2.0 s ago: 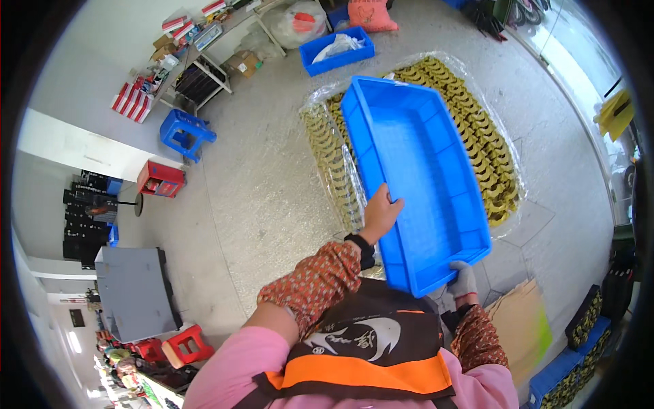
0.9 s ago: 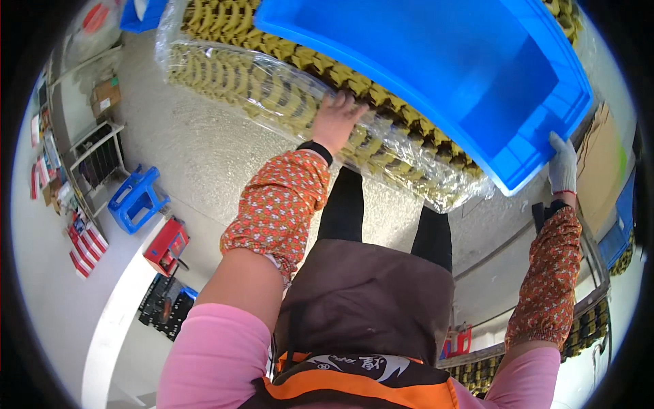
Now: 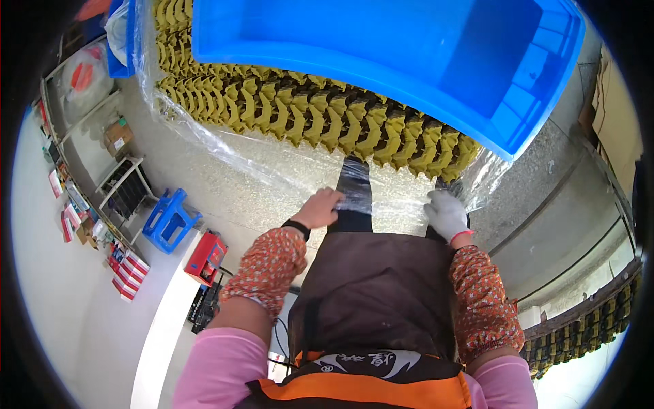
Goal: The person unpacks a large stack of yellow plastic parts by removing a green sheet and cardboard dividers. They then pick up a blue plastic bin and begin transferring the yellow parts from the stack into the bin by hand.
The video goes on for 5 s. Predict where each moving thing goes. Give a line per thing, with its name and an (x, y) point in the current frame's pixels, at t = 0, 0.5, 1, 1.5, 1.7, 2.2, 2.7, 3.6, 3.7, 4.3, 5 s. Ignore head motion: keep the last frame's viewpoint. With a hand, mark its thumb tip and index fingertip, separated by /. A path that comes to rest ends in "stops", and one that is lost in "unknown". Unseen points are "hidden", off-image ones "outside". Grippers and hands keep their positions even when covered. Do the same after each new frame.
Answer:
clear plastic wrap: (301, 186) (297, 161) stops
bunch of yellow plastic parts: (419, 143) (419, 143) (418, 144) (418, 147) (420, 150) (404, 161) (383, 171) (478, 62) stops
bunch of yellow plastic parts: (312, 115) (312, 115) (312, 115) (312, 115) (312, 115) (312, 115) (312, 115) (312, 115) (312, 115) (322, 122) (338, 125)
left hand: (334, 209)/(342, 198) (363, 143)/(342, 121) (389, 144)/(357, 132) (393, 142)/(358, 132) (389, 146)/(367, 135) (379, 146)/(370, 135) (365, 165)/(353, 146) (343, 65)/(341, 51) (324, 82)/(323, 70) (298, 112)/(264, 98) (308, 111)/(294, 101)
right hand: (427, 203)/(432, 199) (454, 158)/(468, 151) (460, 152)/(461, 144) (437, 167)/(454, 156) (445, 167)/(444, 148) (419, 183)/(417, 159) (395, 202)/(411, 170) (501, 85)/(505, 74) (503, 91)/(513, 80) (346, 135)/(367, 123) (363, 137)/(364, 122)

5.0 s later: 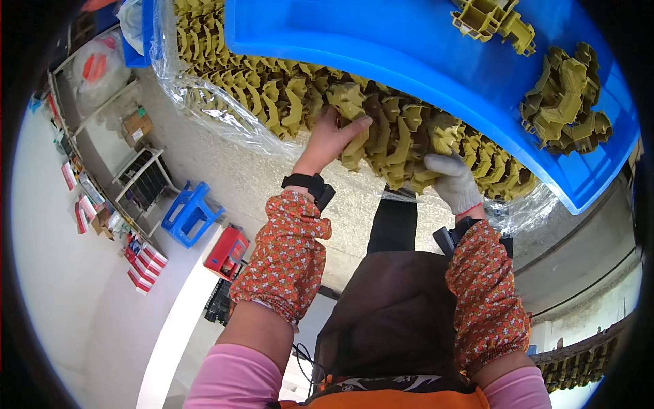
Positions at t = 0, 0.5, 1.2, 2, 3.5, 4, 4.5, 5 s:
bunch of yellow plastic parts: (388, 135) (357, 173) (516, 78) (516, 78) (516, 78) (516, 78) (516, 78) hidden
bunch of yellow plastic parts: (496, 169) (496, 169) (496, 169) (484, 168) (480, 173) (482, 178) (513, 218) (562, 67)
left hand: (366, 124)/(345, 108) (318, 174)/(326, 154) (447, 73)/(458, 65) (458, 171)/(437, 145) (465, 177)/(450, 163) (467, 181)/(454, 167) (465, 264)/(450, 193) (385, 42)/(385, 25)
right hand: (429, 161)/(425, 139) (409, 232)/(403, 157) (596, 158)/(608, 136) (514, 175)/(528, 176) (499, 181)/(505, 177) (498, 191)/(499, 177) (560, 249)/(562, 219) (592, 178)/(600, 152)

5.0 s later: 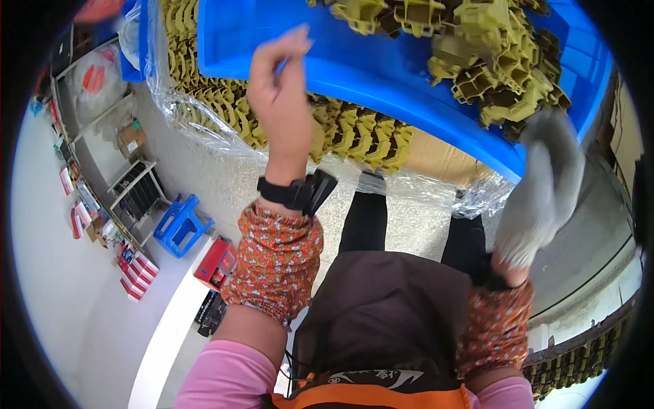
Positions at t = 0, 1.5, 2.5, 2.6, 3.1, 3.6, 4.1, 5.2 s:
bunch of yellow plastic parts: (363, 135) (362, 140) (360, 151) (361, 159) (356, 173) outside stops
small bunch of yellow plastic parts: hidden hidden hidden hidden hidden (353, 144) (372, 144) outside
left hand: (304, 57)/(303, 44) (322, 128)/(312, 122) (343, 162)/(338, 147) (344, 172)/(338, 153) (331, 200)/(319, 143) (290, 19)/outside (357, 139)/(357, 137) (337, 84)/(307, 42)
right hand: (530, 143)/(538, 116) (417, 150)/(409, 137) (386, 161)/(380, 152) (385, 172)/(379, 157) (430, 207)/(424, 165) (537, 66)/(544, 41) (388, 154)/(405, 134) (474, 86)/(502, 54)

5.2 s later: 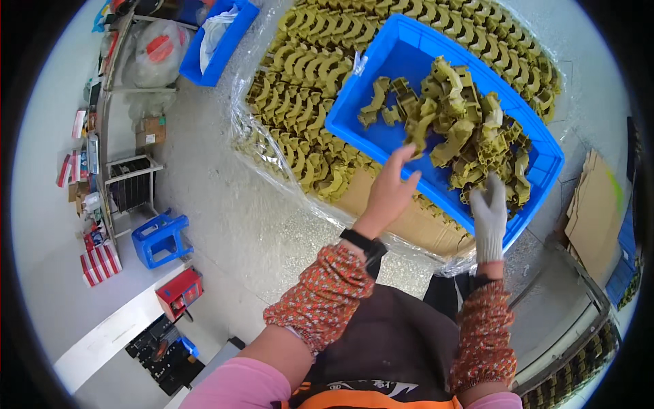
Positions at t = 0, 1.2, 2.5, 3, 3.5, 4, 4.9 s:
clear plastic wrap: (322, 210) (322, 210) (261, 183) (269, 182) stops
bunch of yellow plastic parts: (327, 176) (327, 176) (327, 176) (322, 174) (317, 177) (341, 177) hidden
left hand: (420, 176)/(409, 148) (259, 269)/(259, 259) (226, 160)/(229, 158) (309, 181)/(292, 162) (316, 185)/(296, 170) (320, 192)/(311, 147) (313, 230)/(315, 230)
right hand: (475, 190)/(490, 176) (419, 295)/(427, 285) (304, 205)/(308, 194) (334, 184)/(351, 189) (325, 183)/(333, 182) (334, 215)/(351, 196) (330, 246)/(331, 239)

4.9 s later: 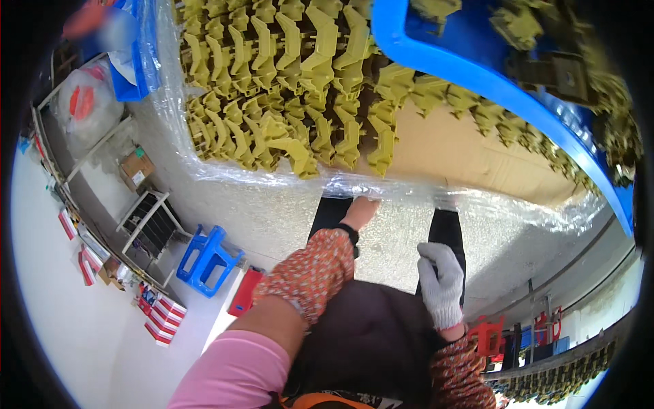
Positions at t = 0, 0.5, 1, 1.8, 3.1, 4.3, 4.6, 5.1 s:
yellow plastic part: hidden hidden (391, 235) (298, 162) hidden hidden hidden hidden
bunch of yellow plastic parts: hidden hidden hidden hidden (147, 148) (201, 126) (213, 134) (228, 130)
yellow plastic part: (382, 138) (382, 138) (382, 138) (382, 138) (382, 138) (382, 138) (382, 138) (411, 142)
left hand: (375, 205)/(377, 203) (390, 189)/(390, 193) (375, 257)/(382, 239) (234, 123)/(210, 121) unknown
right hand: (426, 261)/(425, 249) (421, 241)/(422, 227) (384, 239)/(401, 198) (294, 173)/(315, 145) unknown

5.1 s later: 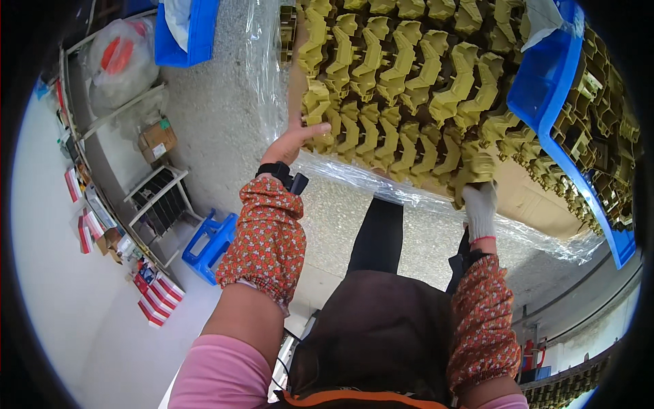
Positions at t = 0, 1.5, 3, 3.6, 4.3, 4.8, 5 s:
bunch of yellow plastic parts: (332, 125) (335, 123) (632, 262) hidden hidden hidden hidden
yellow plastic part: (473, 172) (484, 183) hidden hidden hidden hidden hidden
bunch of yellow plastic parts: (409, 148) (409, 148) (409, 148) (409, 148) (406, 154) (424, 186) (446, 223)
left hand: (330, 127)/(307, 101) (336, 144)/(297, 113) (519, 292)/(536, 224) (586, 224)/(602, 212) (370, 140)/(361, 129) (377, 168)/(378, 148) (390, 198)/(384, 162)
right hand: (466, 184)/(475, 169) (495, 184)/(489, 177) unknown

